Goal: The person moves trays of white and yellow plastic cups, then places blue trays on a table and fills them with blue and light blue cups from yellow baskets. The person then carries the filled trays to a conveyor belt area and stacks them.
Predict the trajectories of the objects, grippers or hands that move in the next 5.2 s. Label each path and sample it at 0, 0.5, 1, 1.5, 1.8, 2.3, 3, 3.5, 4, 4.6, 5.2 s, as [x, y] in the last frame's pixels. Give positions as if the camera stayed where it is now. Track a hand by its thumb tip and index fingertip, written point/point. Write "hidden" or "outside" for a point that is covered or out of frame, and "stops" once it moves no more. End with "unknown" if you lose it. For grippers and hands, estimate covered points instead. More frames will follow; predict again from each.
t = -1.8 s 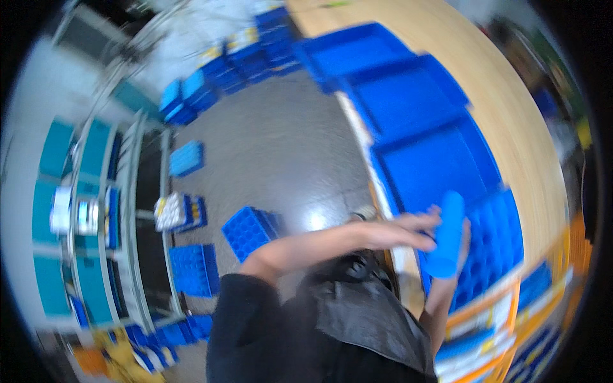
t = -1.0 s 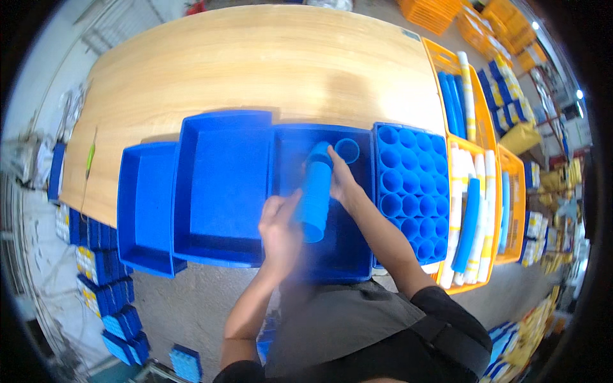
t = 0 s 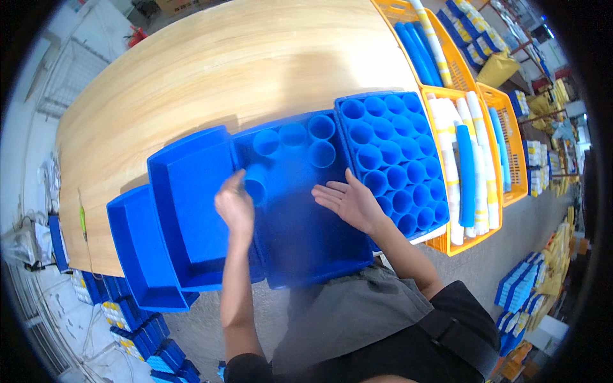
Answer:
stack of blue cups: [466, 176] [463, 165] [393, 167] [239, 280] [243, 291] [272, 289] [258, 292] [272, 298] [295, 302] [295, 306] [300, 297]
left hand: [238, 185]/[240, 170] [292, 163]/[286, 162] [363, 170]/[340, 150] [236, 227]/[259, 231] [240, 235]/[267, 236] [275, 238]/[296, 245] [257, 258]/[280, 263] [269, 273]/[287, 274] [285, 285]/[304, 284] [288, 301]/[302, 297] [289, 298]/[308, 294]
right hand: [349, 171]/[323, 180] [459, 192]/[475, 181] [417, 219]/[426, 185] [257, 208]/[249, 216] [282, 175]/[261, 186] [325, 185]/[302, 192] [298, 204]/[275, 211] [326, 213]/[305, 214] [304, 254]/[287, 261] [289, 256]/[276, 267] [315, 243]/[298, 254]

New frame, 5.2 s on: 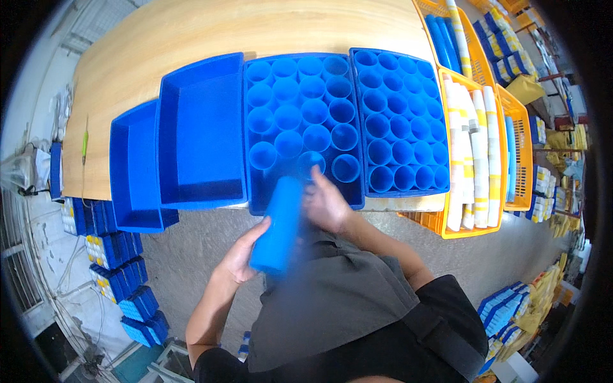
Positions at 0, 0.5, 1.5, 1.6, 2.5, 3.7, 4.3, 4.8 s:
stack of blue cups: [279, 225] [263, 226] [307, 217] [307, 218] hidden hidden hidden hidden
long stack of blue cups: hidden hidden hidden hidden hidden [437, 53] [448, 22] [430, 96]
left hand: [266, 216]/[288, 224] [248, 235]/[269, 239] [280, 219]/[286, 212] [277, 223]/[285, 214] [247, 205]/[260, 192] [288, 185]/[262, 192] outside [391, 75]/[376, 57]
right hand: [307, 169]/[287, 182] [265, 180]/[256, 192] [309, 222]/[311, 202] [310, 224]/[312, 204] [384, 181]/[393, 156] [433, 66]/[440, 71] [468, 124]/[478, 109] [487, 143]/[493, 123]

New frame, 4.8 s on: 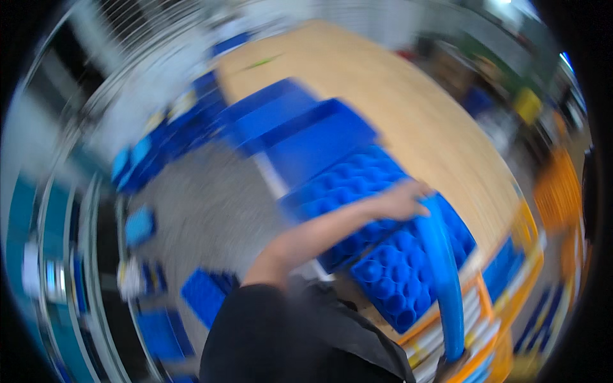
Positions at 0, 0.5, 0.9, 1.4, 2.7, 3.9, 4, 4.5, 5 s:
long stack of blue cups: [444, 273] [442, 334] [440, 344] [418, 348] hidden hidden [424, 347] stops
blue plastic tray: [412, 263] [412, 263] [412, 263] [412, 263] [317, 269] [186, 299] [186, 299] hidden hidden
blue plastic tray: [347, 203] [347, 203] [347, 203] [347, 203] [199, 299] hidden hidden hidden hidden
blue plastic tray: [319, 144] [319, 144] [319, 144] [319, 144] [319, 144] [319, 144] [319, 144] [319, 144] [320, 163]
blue plastic tray: [266, 112] [266, 112] [266, 112] [266, 112] [266, 112] [266, 112] [266, 112] [266, 112] [279, 121]
left hand: [424, 215]/[427, 198] [397, 331]/[391, 321] [268, 212]/[265, 205] [297, 220]/[299, 217] [196, 329]/[199, 329] [200, 324]/[219, 321] [207, 311]/[227, 313] [244, 142]/[243, 131] [289, 149]/[292, 139]
right hand: [449, 354]/[470, 342] [481, 332]/[492, 319] [483, 329]/[481, 320] [440, 306]/[453, 296] [373, 302]/[373, 292] [213, 235]/[215, 224] [243, 197]/[248, 187] [269, 224]/[274, 225] [311, 212]/[324, 206]

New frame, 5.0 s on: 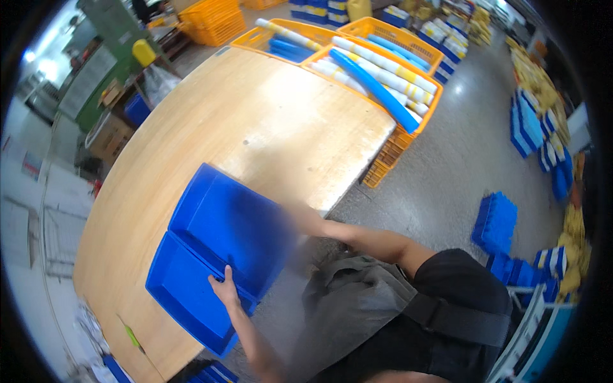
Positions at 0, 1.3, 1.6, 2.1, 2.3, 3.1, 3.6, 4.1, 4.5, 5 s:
blue plastic tray: [235, 228] [329, 131] [324, 131] stops
blue plastic tray: [196, 292] [267, 182] [258, 190] stops
long stack of light blue cups: hidden [387, 53] [387, 53] [383, 56] [377, 58] [400, 33] [430, 56] [468, 91] [441, 99] [403, 153]
long stack of light blue cups: hidden hidden [397, 59] [397, 59] [397, 59] [384, 61] [388, 22] [418, 105] [410, 117] [367, 108]
left hand: [227, 267]/[215, 270] [319, 120]/[301, 111] [407, 81]/[402, 74] [425, 88]/[420, 88] [422, 76]/[418, 77] [419, 49]/[411, 57] [449, 72]/[434, 79] [485, 110]/[464, 105] [466, 124]/[445, 131] [404, 152]/[372, 183]
right hand: [290, 215]/[280, 205] [429, 114]/[426, 111] [433, 79]/[431, 78] [398, 82]/[400, 82] [390, 84]/[393, 84] [409, 78]/[408, 72] [422, 51]/[418, 44] [424, 64]/[422, 50] [372, 64]/[364, 55] [360, 95]/[338, 95]

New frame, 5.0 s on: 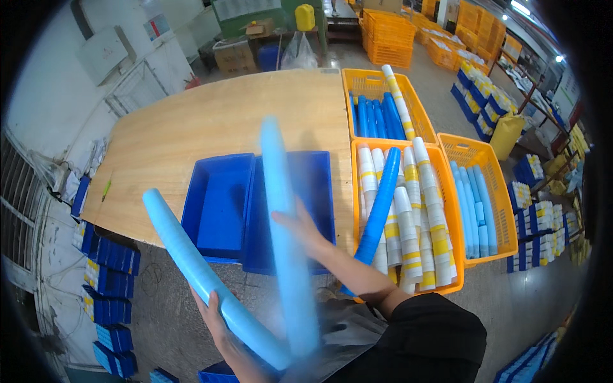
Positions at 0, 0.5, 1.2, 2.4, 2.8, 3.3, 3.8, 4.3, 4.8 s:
long stack of light blue cups: [209, 285] [221, 214] [238, 186] [209, 242] [216, 242] [209, 230] [209, 232] [213, 238] [217, 243]
long stack of light blue cups: [287, 235] [244, 206] [347, 201] [322, 198] stops
light blue cup: hidden hidden hidden hidden hidden [286, 178] [302, 163] stops
light blue cup: hidden hidden hidden hidden hidden hidden hidden [267, 178] [278, 163]
left hand: [224, 289]/[202, 274] [223, 225]/[211, 198] [233, 189]/[235, 173] [237, 190]/[251, 203] [239, 186]/[253, 198] [229, 183]/[247, 194] [229, 183]/[252, 197] unknown
right hand: [267, 219]/[276, 200] [236, 199]/[263, 172] [338, 180]/[366, 164] [261, 182]/[256, 188] [267, 183]/[262, 189] [299, 167]/[291, 170] [283, 176]/[279, 184] [278, 171]/[265, 180] [280, 175]/[267, 181]

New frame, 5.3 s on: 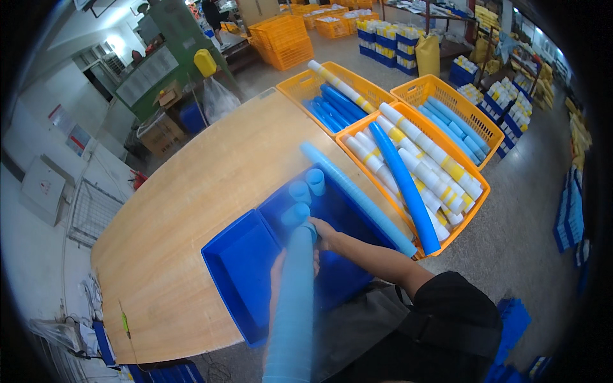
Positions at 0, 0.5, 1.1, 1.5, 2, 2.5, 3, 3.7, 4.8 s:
long stack of light blue cups: [294, 304] [289, 304] [286, 306] [288, 305] [290, 305] [299, 302] [301, 300] [298, 305] [308, 302]
light blue cup: [295, 214] [295, 214] [295, 214] [294, 214] [290, 207] [286, 202] stops
light blue cup: [307, 233] [289, 218] [283, 226] [273, 214] stops
right hand: [306, 218]/[296, 229] [288, 207]/[283, 215] [291, 211]/[283, 222] [301, 219]/[303, 205] [291, 202]/[288, 209] [305, 220]/[300, 233] [312, 218]/[304, 233] [309, 220]/[299, 232] [349, 208]/[335, 219]

